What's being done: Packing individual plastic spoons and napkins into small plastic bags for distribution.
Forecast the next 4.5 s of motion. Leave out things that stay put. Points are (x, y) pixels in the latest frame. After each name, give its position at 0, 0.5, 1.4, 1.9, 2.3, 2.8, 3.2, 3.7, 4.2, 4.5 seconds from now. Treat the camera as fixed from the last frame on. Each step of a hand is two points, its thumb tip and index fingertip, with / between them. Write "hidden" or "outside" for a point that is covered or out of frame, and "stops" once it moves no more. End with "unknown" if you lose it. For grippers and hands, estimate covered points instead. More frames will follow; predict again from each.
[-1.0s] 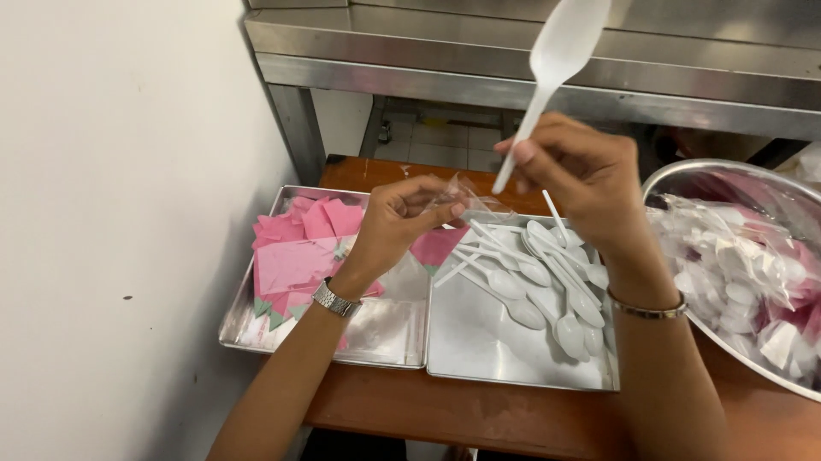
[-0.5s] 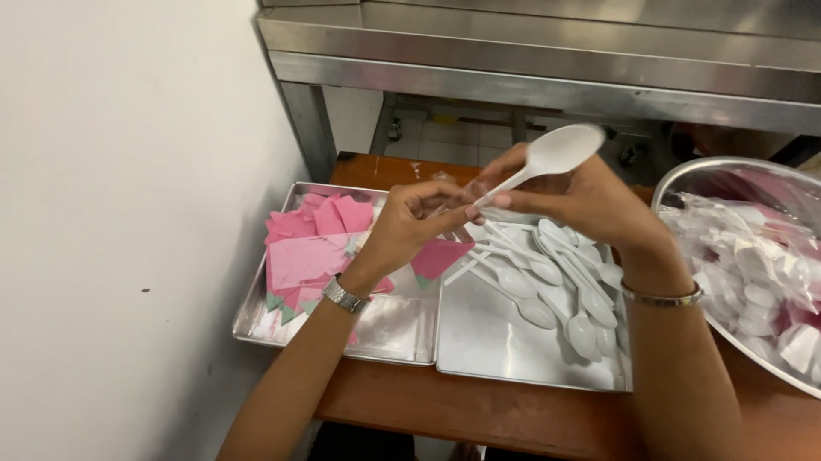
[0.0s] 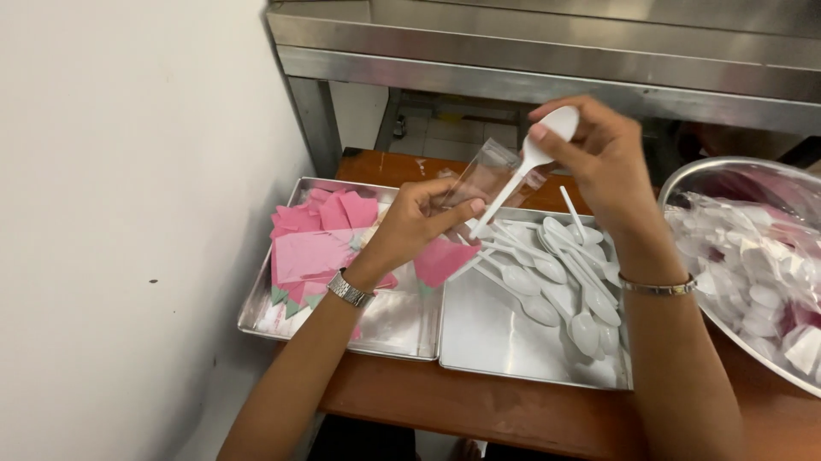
white plastic spoon: (526, 166) (487, 196) (457, 195) (387, 168) (399, 176) (372, 186) (396, 166) (444, 197) (454, 203) (456, 204)
clear plastic bag with pink napkin: (468, 220) (463, 223) (448, 202) (387, 184) (394, 192) (371, 186) (398, 186) (445, 209) (451, 216) (453, 217)
wooden toothpick: hidden hidden hidden hidden hidden hidden (486, 202) (538, 153) (488, 197) (490, 197)
left hand: (479, 208)/(486, 197) (478, 203)/(480, 197) (459, 187)/(455, 167) (394, 138)/(403, 145) (409, 154)/(399, 133) (377, 142)/(383, 121) (415, 162)/(429, 142) (471, 220)/(473, 183) (475, 227)/(479, 189) (474, 227)/(481, 196)
right hand: (533, 132)/(537, 110) (500, 144)/(492, 141) (482, 168)/(479, 146) (415, 275)/(407, 281) (410, 278)/(397, 278) (419, 285)/(425, 282) (509, 213)/(505, 204) (562, 150)/(553, 142) (491, 183)/(496, 177) (499, 179)/(506, 176)

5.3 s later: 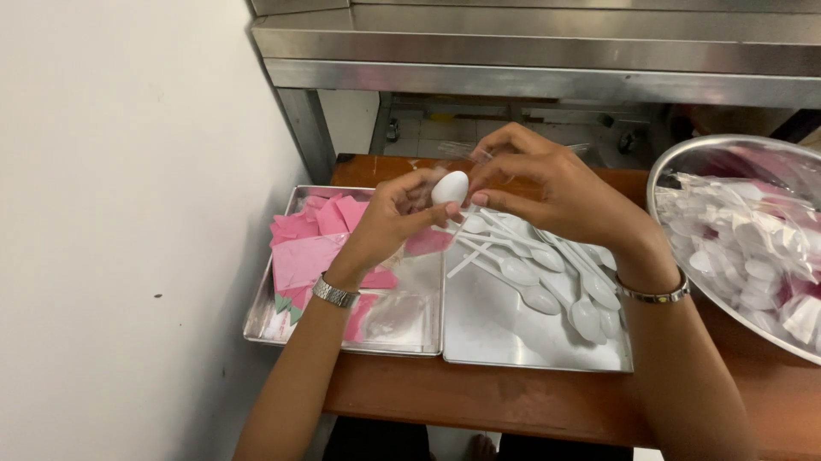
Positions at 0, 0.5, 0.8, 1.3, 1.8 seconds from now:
white plastic spoon: (448, 196) (475, 195) (475, 199) (608, 114) hidden
clear plastic bag with pink napkin: (443, 211) (473, 203) (474, 209) (602, 127) hidden
wooden toothpick: (459, 224) (478, 225) (490, 225) hidden hidden
left hand: (456, 212)/(459, 177) (452, 214)/(454, 205) (459, 217)/(461, 192) (450, 202)/(451, 187) (449, 203)/(452, 191)
right hand: (479, 204)/(468, 197) (483, 183)/(486, 128) (480, 185)/(482, 170) (626, 99)/(633, 93) (704, 173)/(739, 169)

